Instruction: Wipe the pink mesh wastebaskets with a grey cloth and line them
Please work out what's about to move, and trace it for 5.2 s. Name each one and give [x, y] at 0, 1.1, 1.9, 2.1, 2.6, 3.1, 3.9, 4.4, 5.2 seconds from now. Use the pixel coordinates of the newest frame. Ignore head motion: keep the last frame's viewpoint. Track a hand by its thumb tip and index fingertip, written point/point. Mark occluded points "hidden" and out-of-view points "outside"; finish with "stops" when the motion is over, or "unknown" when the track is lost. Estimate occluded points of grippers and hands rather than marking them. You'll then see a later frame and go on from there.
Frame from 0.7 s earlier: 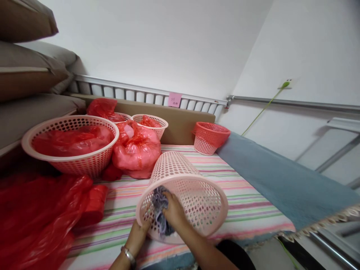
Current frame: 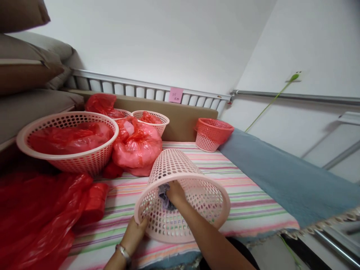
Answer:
grey cloth: hidden [165, 193] [165, 198] [166, 194] [164, 200] [161, 208] [165, 199] [163, 213] [164, 198]
left hand: [150, 213]/[151, 205] [154, 210]/[150, 202] [156, 216]/[148, 203] [159, 217]/[151, 203] [152, 213]/[149, 202] [155, 216]/[150, 203] [150, 212]/[151, 202] [158, 216]/[153, 207] [153, 212]/[149, 204]

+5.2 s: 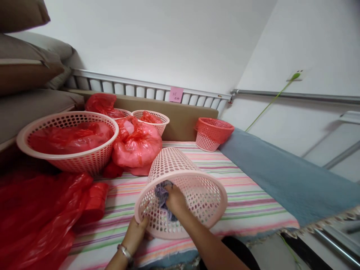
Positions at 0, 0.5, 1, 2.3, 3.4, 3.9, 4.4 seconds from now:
grey cloth: [164, 197] [161, 210] [166, 192] [165, 194] [170, 196] [166, 194] [161, 217]
left hand: [153, 212]/[149, 203] [152, 212]/[147, 202] [155, 214]/[147, 202] [150, 211]/[150, 201] [160, 219]/[157, 205] [156, 214]/[150, 203] [155, 217]/[154, 206]
right hand: [170, 196]/[165, 188] [170, 210]/[163, 197] [165, 180]/[165, 172] [165, 180]/[166, 172] [169, 182]/[168, 175] [171, 193]/[167, 184] [172, 224]/[162, 210]

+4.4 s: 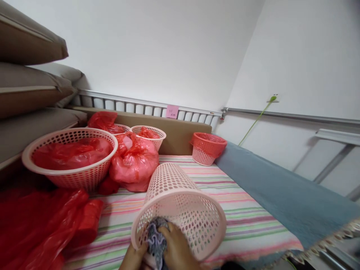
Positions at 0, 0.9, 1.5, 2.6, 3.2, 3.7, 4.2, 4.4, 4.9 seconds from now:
grey cloth: [157, 238] [157, 227] [155, 224] [154, 235] [162, 210] [152, 237] [163, 214] [163, 213] [153, 237]
left hand: [150, 237]/[150, 225] [156, 243]/[153, 226] [143, 228]/[143, 216] [152, 239]/[151, 224] [149, 233]/[149, 220] [148, 240]/[148, 222] [154, 242]/[153, 226] [151, 239]/[150, 226] [148, 239]/[149, 223]
right hand: [169, 246]/[158, 230] [164, 228]/[158, 212] [165, 227]/[157, 211] [167, 244]/[158, 222] [164, 199]/[162, 190] [163, 255]/[154, 230] [162, 196]/[159, 191] [161, 194]/[159, 191] [163, 256]/[155, 232]

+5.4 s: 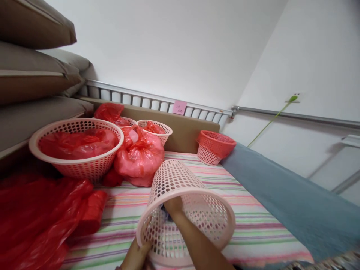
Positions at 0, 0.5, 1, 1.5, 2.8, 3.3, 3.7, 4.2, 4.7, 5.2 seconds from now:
empty pink mesh wastebasket: [183, 212] [182, 210] [176, 213] [180, 210] hidden [180, 213] [177, 214] [173, 214] [179, 213] [177, 212]
grey cloth: [166, 213] [159, 230] [154, 233] [167, 208] [171, 210] [158, 227] [154, 233] [159, 249] [169, 211] [161, 235]
left hand: [155, 235]/[153, 222] [155, 239]/[152, 222] [145, 223]/[145, 211] [152, 232]/[154, 219] unknown
right hand: [167, 197]/[165, 190] [167, 235]/[160, 216] [166, 239]/[158, 222] [166, 190]/[165, 180] [171, 192]/[170, 187] [167, 238]/[160, 221] [162, 252]/[157, 231] [170, 255]/[161, 239] [170, 194]/[167, 187] [171, 240]/[162, 228]

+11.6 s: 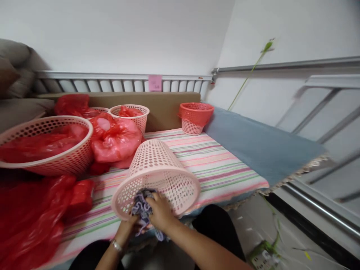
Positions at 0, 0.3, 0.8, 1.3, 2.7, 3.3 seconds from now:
grey cloth: [143, 210] [143, 192] [146, 187] [140, 208] [149, 183] [142, 213]
left hand: [142, 210]/[140, 206] [143, 211]/[136, 200] [144, 211]/[136, 202] [133, 210]/[127, 198] [144, 217]/[137, 202] [144, 220]/[138, 205]
right hand: [151, 213]/[145, 200] [148, 188]/[144, 180] [147, 184]/[143, 175] [150, 214]/[143, 204] [146, 167]/[144, 161] [153, 217]/[144, 206]

